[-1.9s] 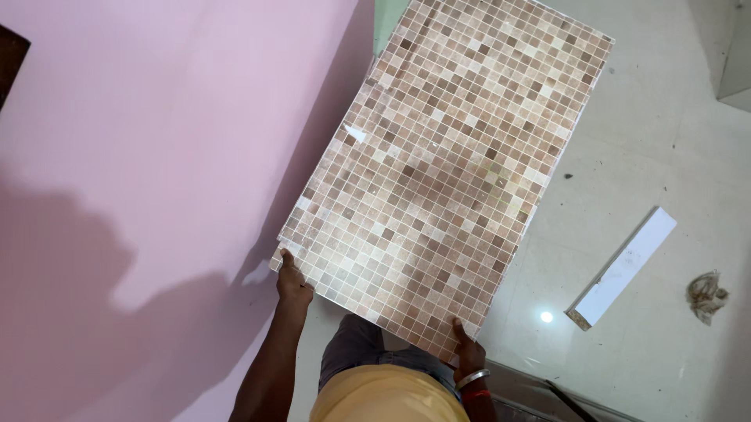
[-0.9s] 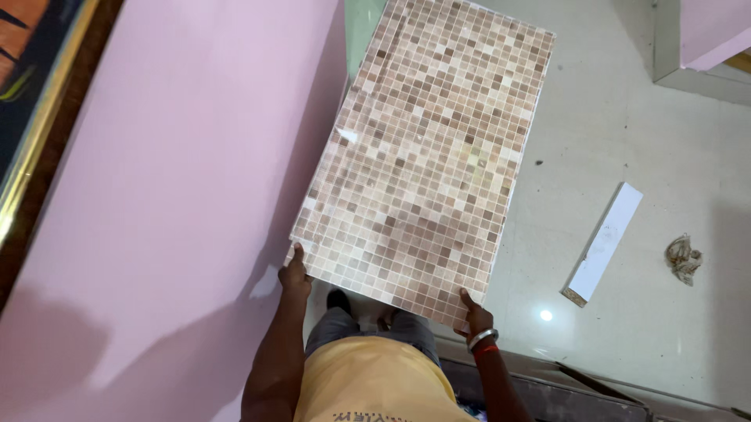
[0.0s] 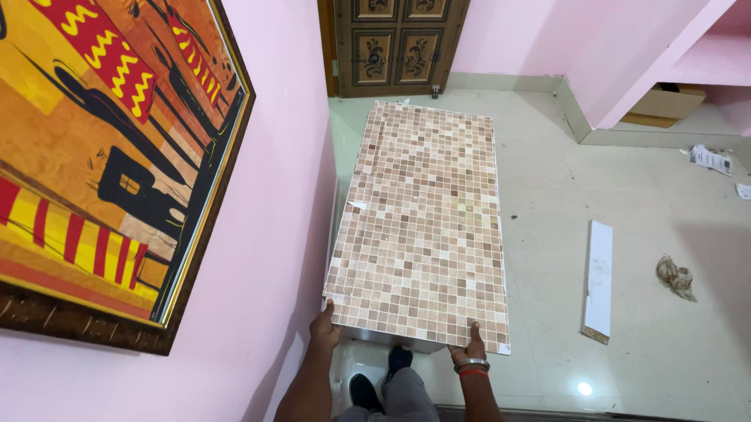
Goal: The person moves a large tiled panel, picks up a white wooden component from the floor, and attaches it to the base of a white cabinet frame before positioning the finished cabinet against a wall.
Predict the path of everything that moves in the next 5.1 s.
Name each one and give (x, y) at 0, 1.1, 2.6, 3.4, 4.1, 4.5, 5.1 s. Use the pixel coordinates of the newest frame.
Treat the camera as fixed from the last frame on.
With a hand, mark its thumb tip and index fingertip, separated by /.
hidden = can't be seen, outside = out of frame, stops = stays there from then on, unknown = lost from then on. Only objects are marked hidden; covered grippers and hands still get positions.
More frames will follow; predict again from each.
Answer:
desk with brown mosaic tile top: (422, 217) (398, 218) (399, 214) (391, 211) (387, 216) (386, 222) (397, 253)
left hand: (331, 294)/(335, 298) (324, 319)/(328, 329) (321, 308)/(321, 324) (319, 322)/(318, 337) (307, 316)/(306, 333) (321, 332)/(335, 356) (481, 372)/(473, 381)
right hand: (477, 317)/(469, 319) (471, 314)/(465, 312) (459, 313)/(451, 315) (458, 312)/(450, 317) (448, 317)/(437, 318) (465, 352)/(452, 367) outside

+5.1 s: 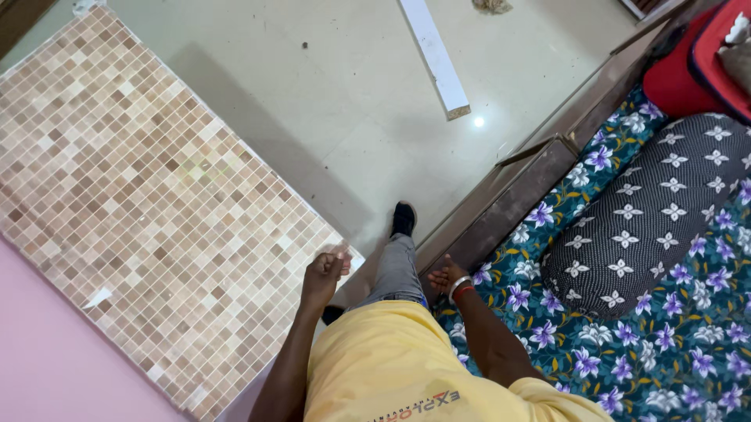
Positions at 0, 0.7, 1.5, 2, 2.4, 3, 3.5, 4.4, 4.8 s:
long white wooden plank: (432, 49) (432, 49) (432, 49) (432, 49) (432, 49) (432, 49) (394, 61) (406, 68) (421, 64)
left hand: (342, 256)/(345, 264) (355, 239)/(345, 256) (371, 115)/(376, 133) (409, 76)/(417, 93) (440, 75)/(436, 86) (409, 84)/(393, 101) (410, 80)/(391, 96) (415, 76)/(410, 85) (426, 69)/(424, 75)
right hand: (444, 247)/(438, 265) (496, 168)/(503, 181) (481, 89)/(483, 103) (455, 6)/(458, 25) (428, 22)/(434, 34) (411, 58)/(416, 67) (408, 47)/(412, 75) (414, 36)/(416, 74) (416, 35)/(414, 70)

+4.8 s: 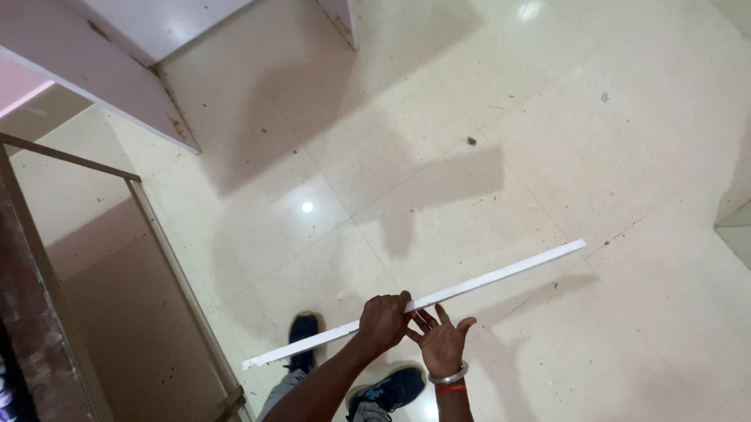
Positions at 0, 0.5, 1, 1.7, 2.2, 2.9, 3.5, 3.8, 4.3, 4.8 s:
long white wooden plank: (417, 305) (383, 253) (398, 240) (335, 175) (270, 112) (266, 54) (262, 21) (267, 24) (276, 17) (279, 6)
left hand: (413, 314)/(405, 309) (351, 279)/(352, 270) (198, 192)/(171, 176) (182, 234)/(187, 238) (135, 165)/(146, 162) (143, 89)/(160, 91) (130, 57)/(145, 52) (127, 44)/(144, 40) (134, 44)/(150, 39) (132, 35)/(152, 33)
right hand: (474, 318)/(434, 304) (416, 266)/(423, 254) (410, 260)/(415, 239) (373, 125)/(361, 124) (321, 44)/(308, 56) outside/(299, 10) outside outside/(300, 2) outside/(305, 2) outside

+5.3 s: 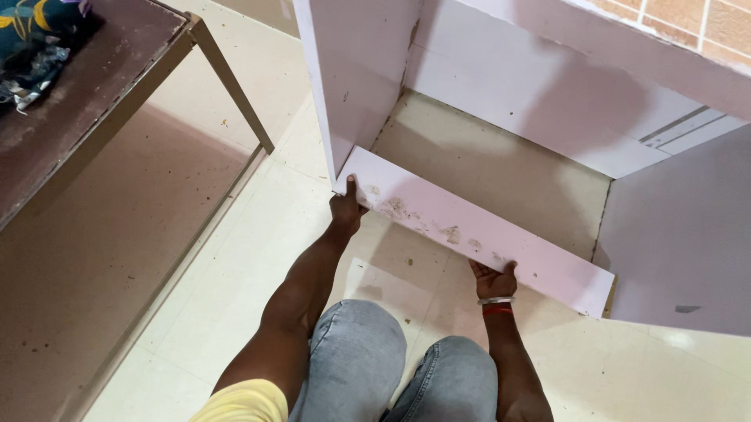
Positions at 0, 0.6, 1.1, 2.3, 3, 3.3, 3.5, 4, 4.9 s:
long white wooden plank: (472, 232) (468, 232) (463, 238) (478, 246) (466, 232) (455, 229) (463, 232) (473, 236) (474, 247)
left hand: (350, 177)/(355, 182) (358, 189)/(362, 205) (365, 200)/(356, 213) (370, 243)/(360, 184) (345, 271)/(328, 222) (347, 267)/(328, 219) (345, 274)/(330, 223) (350, 285)/(331, 232) (351, 288)/(331, 238)
right hand: (519, 259)/(497, 245) (511, 252)/(487, 240) (502, 256)/(470, 257) (463, 269)/(479, 239) (493, 265)/(534, 243) (546, 262)/(521, 269) (539, 251)/(525, 255) (537, 256)/(532, 259) (548, 260)/(542, 275)

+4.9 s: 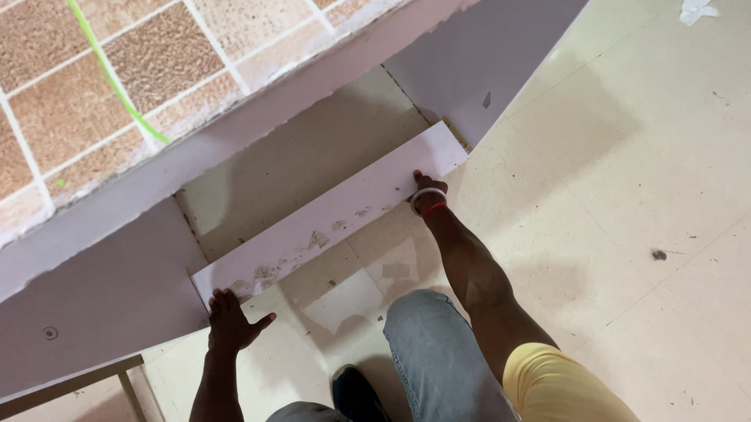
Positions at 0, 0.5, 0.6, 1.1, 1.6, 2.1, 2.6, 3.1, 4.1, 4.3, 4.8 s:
left hand: (273, 318)/(224, 290) (273, 318)/(222, 292) (271, 318)/(219, 293) (270, 310)/(219, 279) (270, 309)/(223, 279) (292, 280)/(283, 261) (279, 365)/(269, 354) (312, 405)/(297, 405) outside outside outside
right hand: (418, 170)/(425, 183) (471, 190)/(440, 207) (491, 206)/(449, 212) (464, 180)/(415, 180) (438, 173)/(413, 193) (405, 190)/(403, 214) (464, 338)/(481, 357) outside outside outside outside

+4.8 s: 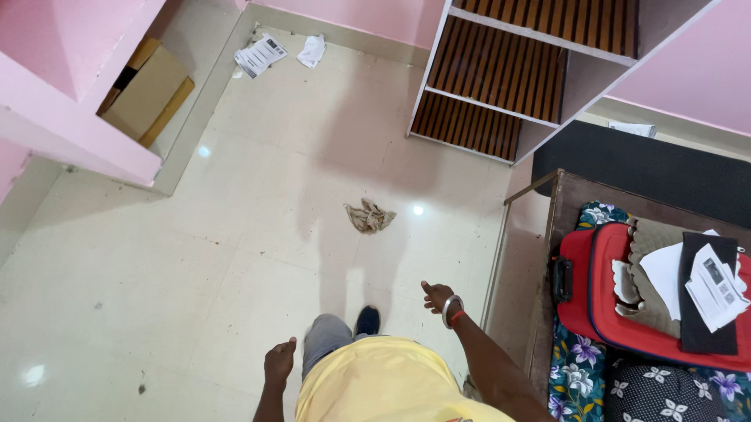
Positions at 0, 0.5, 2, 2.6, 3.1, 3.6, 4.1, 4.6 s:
shelf cabinet with white brick pattern: (516, 64) (516, 64) outside outside outside outside outside outside
left hand: (295, 330)/(293, 341) (339, 263)/(326, 283) outside outside outside outside outside outside
right hand: (419, 278)/(422, 290) (454, 275)/(452, 294) outside (505, 3)/(514, 16) outside outside outside outside

